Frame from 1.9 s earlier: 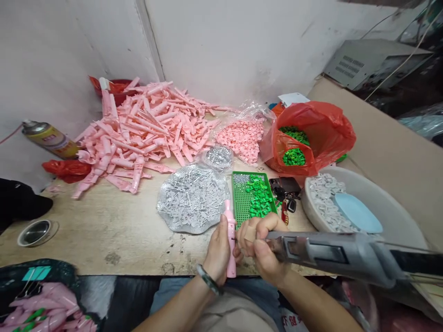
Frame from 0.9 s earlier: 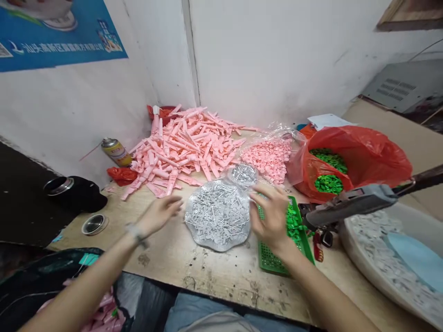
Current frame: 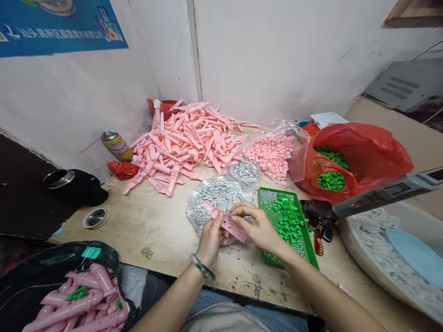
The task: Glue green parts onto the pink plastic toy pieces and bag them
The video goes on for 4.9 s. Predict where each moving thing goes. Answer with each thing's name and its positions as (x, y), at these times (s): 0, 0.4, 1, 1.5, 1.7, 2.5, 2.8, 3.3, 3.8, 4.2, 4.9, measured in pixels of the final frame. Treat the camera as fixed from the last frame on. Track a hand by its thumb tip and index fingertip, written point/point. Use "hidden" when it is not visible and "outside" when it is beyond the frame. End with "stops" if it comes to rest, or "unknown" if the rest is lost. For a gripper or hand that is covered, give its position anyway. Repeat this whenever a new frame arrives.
pink plastic toy shell: (226, 222) (227, 231) (214, 235) (227, 241) (222, 234) (228, 238) (221, 230) (218, 231) (213, 243) (222, 251) (215, 244)
left hand: (226, 212)/(229, 220) (232, 223)/(233, 229) (220, 226)/(221, 236) (221, 225)/(223, 229) (220, 223)/(222, 226) (223, 223)/(224, 227) (225, 220)/(226, 225) (223, 222)/(225, 222) (205, 224)/(209, 224) (225, 238)/(222, 221) (211, 228)/(208, 221)
right hand: (233, 216)/(230, 218) (239, 233)/(233, 234) (222, 236)/(219, 241) (232, 214)/(230, 217) (230, 228)/(228, 231) (236, 202)/(234, 206) (232, 231)/(228, 235) (231, 249)/(220, 240) (215, 206)/(216, 209) (217, 218)/(219, 216) (197, 172)/(199, 168)

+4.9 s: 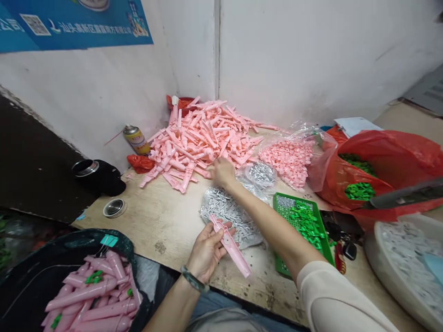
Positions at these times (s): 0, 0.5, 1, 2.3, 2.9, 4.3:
pink plastic toy shell: (230, 245) (245, 270) (249, 251) (242, 231) (240, 230) (234, 215)
pink plastic toy cover half: hidden (241, 216) (247, 245) (239, 228) (238, 227) (234, 215)
left hand: (226, 229)/(223, 221) (243, 241)/(242, 230) (246, 231)/(244, 223) (248, 223)/(242, 220) (243, 221)/(242, 219) (235, 207)/(222, 208)
right hand: (212, 170)/(213, 166) (248, 199)/(234, 193) (239, 217)/(236, 215) (249, 239)/(243, 228) (247, 238)/(240, 226) (265, 208)/(261, 207)

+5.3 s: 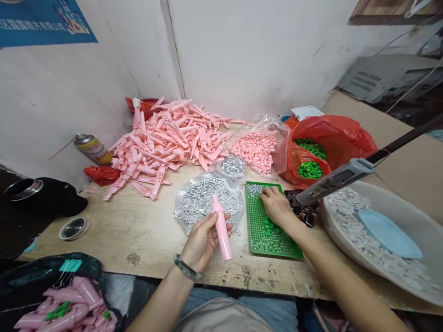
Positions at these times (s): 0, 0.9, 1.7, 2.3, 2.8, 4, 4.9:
gray electric screwdriver: (336, 182) (336, 182) (336, 182) (336, 182) (311, 210) (377, 235) (343, 214)
pink plastic toy shell: (221, 228) (220, 219) (220, 223) (237, 249) (243, 243) (250, 247) hidden
pink plastic toy cover half: (221, 228) (220, 219) (220, 223) (237, 249) (243, 243) (250, 247) hidden
small green plastic part: hidden (230, 229) (230, 240) (246, 246) (250, 243) hidden hidden
left hand: (217, 213)/(221, 211) (219, 218)/(222, 213) (231, 228)/(227, 219) (242, 226)/(244, 231) (247, 223)/(249, 228) (246, 221)/(254, 234) unknown
right hand: (264, 199)/(259, 200) (231, 233)/(226, 225) (231, 234)/(225, 233) (310, 205)/(309, 190) (273, 213)/(277, 221) (296, 227)/(297, 239) (303, 224)/(289, 220)

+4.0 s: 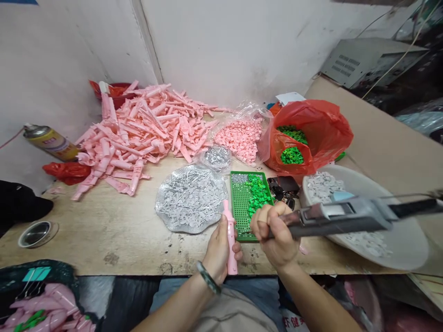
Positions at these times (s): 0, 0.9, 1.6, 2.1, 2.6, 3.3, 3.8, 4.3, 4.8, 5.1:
gray electric screwdriver: (339, 218) (312, 199) (328, 148) stops
pink plastic toy shell: hidden hidden hidden (178, 189) (201, 219) (197, 218) (198, 228) (203, 221) (197, 218) (193, 219)
pink plastic toy shell: hidden hidden hidden (163, 178) (151, 190) stops
right hand: (269, 215)/(271, 226) (272, 212)/(262, 209) (210, 161)/(210, 161) (212, 159)/(210, 159) (201, 203)/(200, 207) (207, 220)/(201, 221) (224, 175)/(222, 177) (226, 176)/(226, 177) (203, 205)/(203, 208) (200, 221)/(198, 220)

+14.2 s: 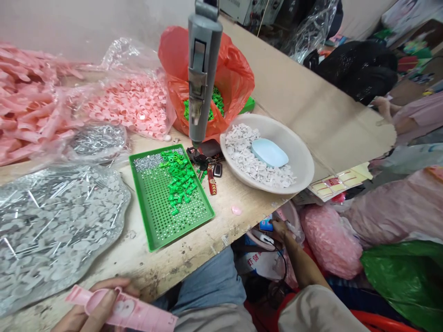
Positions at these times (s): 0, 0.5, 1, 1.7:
pink plastic toy shell: hidden hidden (114, 314) outside
right hand: (268, 217)/(269, 216) (268, 215)/(269, 215) (303, 204)/(307, 202) (88, 198)/(92, 198)

